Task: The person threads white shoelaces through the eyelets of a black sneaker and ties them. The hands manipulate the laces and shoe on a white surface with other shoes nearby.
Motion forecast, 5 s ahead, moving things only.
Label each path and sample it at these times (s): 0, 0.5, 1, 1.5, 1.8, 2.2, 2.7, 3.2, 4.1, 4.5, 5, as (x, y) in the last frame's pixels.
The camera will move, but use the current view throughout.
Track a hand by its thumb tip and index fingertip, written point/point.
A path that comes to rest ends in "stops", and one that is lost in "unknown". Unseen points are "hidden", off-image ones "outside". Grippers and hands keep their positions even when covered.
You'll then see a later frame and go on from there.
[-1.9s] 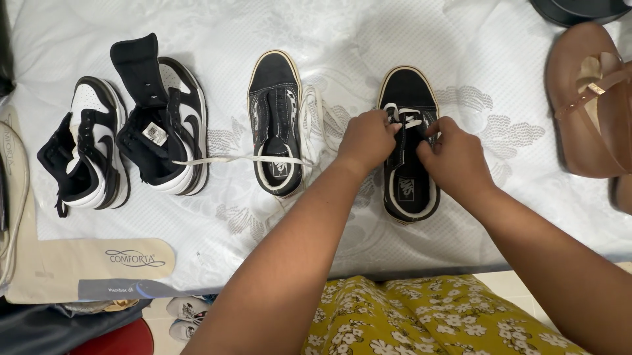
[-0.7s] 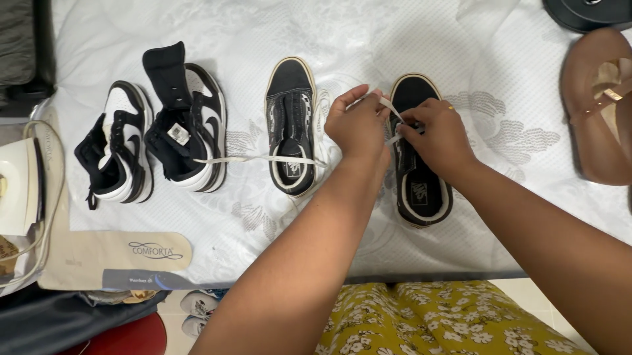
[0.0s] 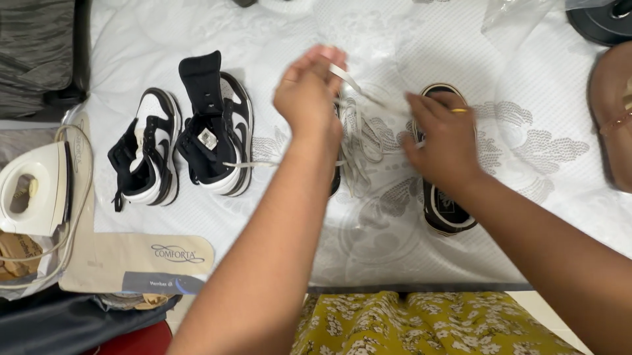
black Vans sneaker: (446, 160) (468, 158) (471, 154) (475, 156) (470, 155) (461, 156) (455, 160) stops
white shoelace: (370, 99) (389, 98) (394, 137) (410, 96) (479, 121) (459, 118) (439, 120) (441, 120) (454, 147) (449, 139) (460, 149)
left hand: (322, 56)/(318, 48) (363, 62)/(362, 57) (267, 23)/(268, 16) outside (459, 106)/(467, 107) (458, 140)/(462, 140) (456, 149)/(458, 148) (460, 149)/(460, 146) (446, 164)/(411, 140) (449, 166)/(415, 143) (443, 154)/(415, 151)
right hand: (408, 133)/(412, 107) (381, 128)/(393, 114) (426, 167)/(435, 180) (442, 119)/(451, 95) (471, 155)/(478, 139) (475, 148)/(471, 142) (468, 148)/(461, 143) (470, 149)/(464, 144) (611, 185)/(600, 183) (478, 162)/(492, 142) (606, 211)/outside

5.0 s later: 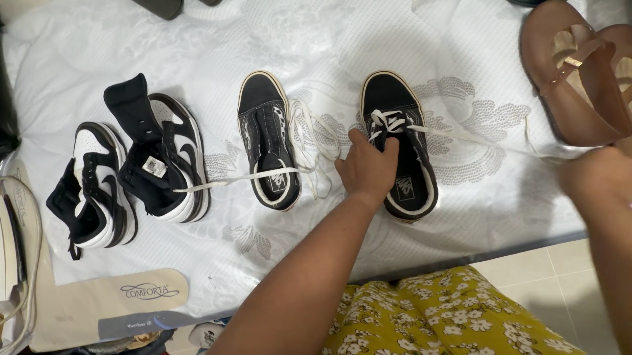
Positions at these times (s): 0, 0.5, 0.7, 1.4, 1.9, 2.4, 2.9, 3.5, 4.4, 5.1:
black Vans sneaker: (400, 146) (399, 148) (400, 149) (404, 151) (407, 153) (405, 154) (406, 154) (404, 155) (404, 160) (403, 151)
white shoelace: (415, 129) (406, 125) (409, 129) (402, 127) (405, 130) (412, 131) (412, 130) (401, 131) (401, 137) (400, 128)
left hand: (392, 142)/(367, 143) (388, 138)/(369, 141) (388, 141)/(371, 142) (389, 132)/(388, 125) (394, 126)/(389, 129) (399, 140)/(402, 139) (407, 123)/(398, 124) (392, 132)/(376, 144) (381, 158)/(376, 157) (404, 175)/(403, 165)
right hand: (558, 164)/(588, 161) (463, 120)/(461, 124) (468, 138)/(467, 143) (420, 136)/(418, 128) (423, 130)/(422, 132) (419, 135)/(420, 134) (416, 125)/(415, 142) (418, 133)/(415, 144) (421, 149)/(424, 146) (426, 157)/(427, 135)

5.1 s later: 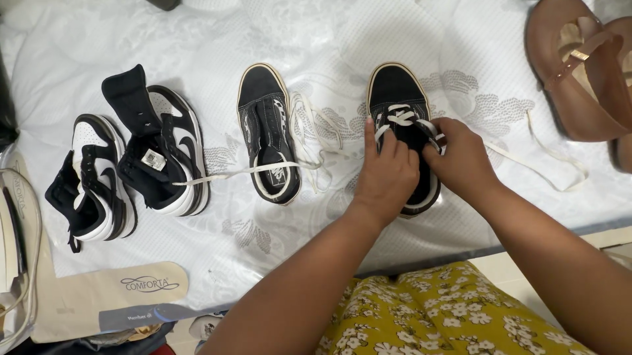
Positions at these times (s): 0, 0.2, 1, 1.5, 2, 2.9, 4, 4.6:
black Vans sneaker: (404, 141) (406, 142) (406, 142) (406, 143) (406, 144) (398, 148) outside (412, 297)
white shoelace: (402, 117) (404, 115) (412, 118) (410, 120) (413, 122) (472, 100) outside hidden
left hand: (405, 166)/(404, 156) (405, 152)/(400, 145) (387, 154)/(373, 123) (395, 164)/(387, 123) (398, 145)/(380, 132) (466, 128)/(450, 109) unknown
right hand: (427, 147)/(429, 126) (432, 147)/(432, 121) (439, 128)/(428, 110) (431, 126)/(429, 136) (450, 122)/(446, 136) (512, 99)/(503, 103) unknown

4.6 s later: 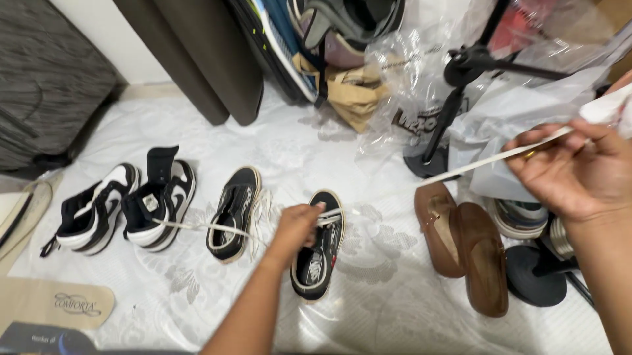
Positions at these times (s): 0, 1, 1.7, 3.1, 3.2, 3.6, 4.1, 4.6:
black Vans sneaker: (319, 247) (334, 223) (339, 229) stops
white shoelace: (425, 183) (335, 210) (337, 213) (321, 224) (319, 226) (334, 211) (325, 215) (323, 217)
left hand: (322, 205)/(312, 223) (324, 222)/(317, 216) (326, 220)/(331, 221) (217, 209)/(214, 206) (204, 210)/(199, 210) (323, 207)/(317, 216) (281, 204)/(277, 211) (265, 204)/(258, 212)
right hand: (578, 126)/(584, 147) (342, 203)/(344, 208) (339, 220)/(341, 222) (344, 227)/(364, 223) (342, 228)/(361, 226) (339, 234)/(353, 235) (344, 237)/(355, 236) (344, 239)/(355, 239)

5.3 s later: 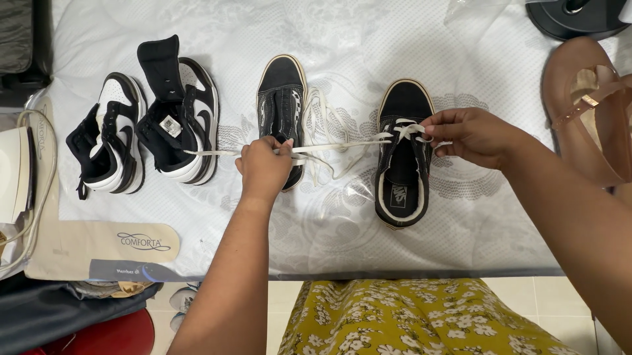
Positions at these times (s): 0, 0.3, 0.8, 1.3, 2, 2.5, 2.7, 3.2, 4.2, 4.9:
black Vans sneaker: (404, 154) (404, 154) (404, 154) (409, 153) (410, 155) (408, 154) (407, 153) (409, 149) (428, 157) (431, 164)
white shoelace: (380, 141) (381, 141) (380, 140) (382, 138) (392, 140) (396, 136) (395, 135) (397, 131) (407, 142) (419, 137)
left hand: (292, 143)/(285, 159) (291, 142)/(285, 160) (289, 144)/(284, 160) (286, 143)/(283, 160) (334, 142)/(339, 142) (385, 138)/(375, 150) (382, 139)/(373, 152) (386, 135)/(379, 150) (378, 152)/(373, 162) (407, 131)/(392, 145)
right hand: (430, 126)/(424, 131) (434, 135)/(429, 136) (432, 128)/(445, 128) (411, 168)/(438, 149) (428, 145)/(423, 136) (420, 129)/(434, 136) (420, 135)/(437, 139) (421, 137)/(422, 132) (449, 162)/(460, 162) (451, 160)/(452, 146)

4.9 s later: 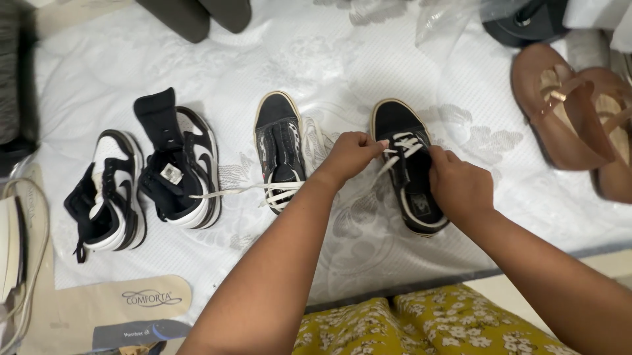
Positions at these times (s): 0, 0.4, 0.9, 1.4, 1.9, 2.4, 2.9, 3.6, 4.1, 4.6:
black Vans sneaker: (410, 167) (415, 314) (415, 314) (415, 314) (397, 177) (391, 166) stops
white shoelace: (400, 147) (383, 141) (349, 163) (356, 229) (399, 150) stops
left hand: (388, 142)/(376, 157) (391, 98)/(391, 132) outside/(93, 151) (268, 71)/(263, 56) (401, 160)/(397, 164) stops
right hand: (432, 164)/(431, 151) (373, 158)/(379, 138) (408, 157)/(413, 154) (372, 196)/(363, 141) (423, 168)/(420, 165) (425, 164)/(414, 159) (426, 167)/(415, 161) (423, 170)/(412, 162) (422, 168)/(411, 161) (408, 156)/(407, 159)

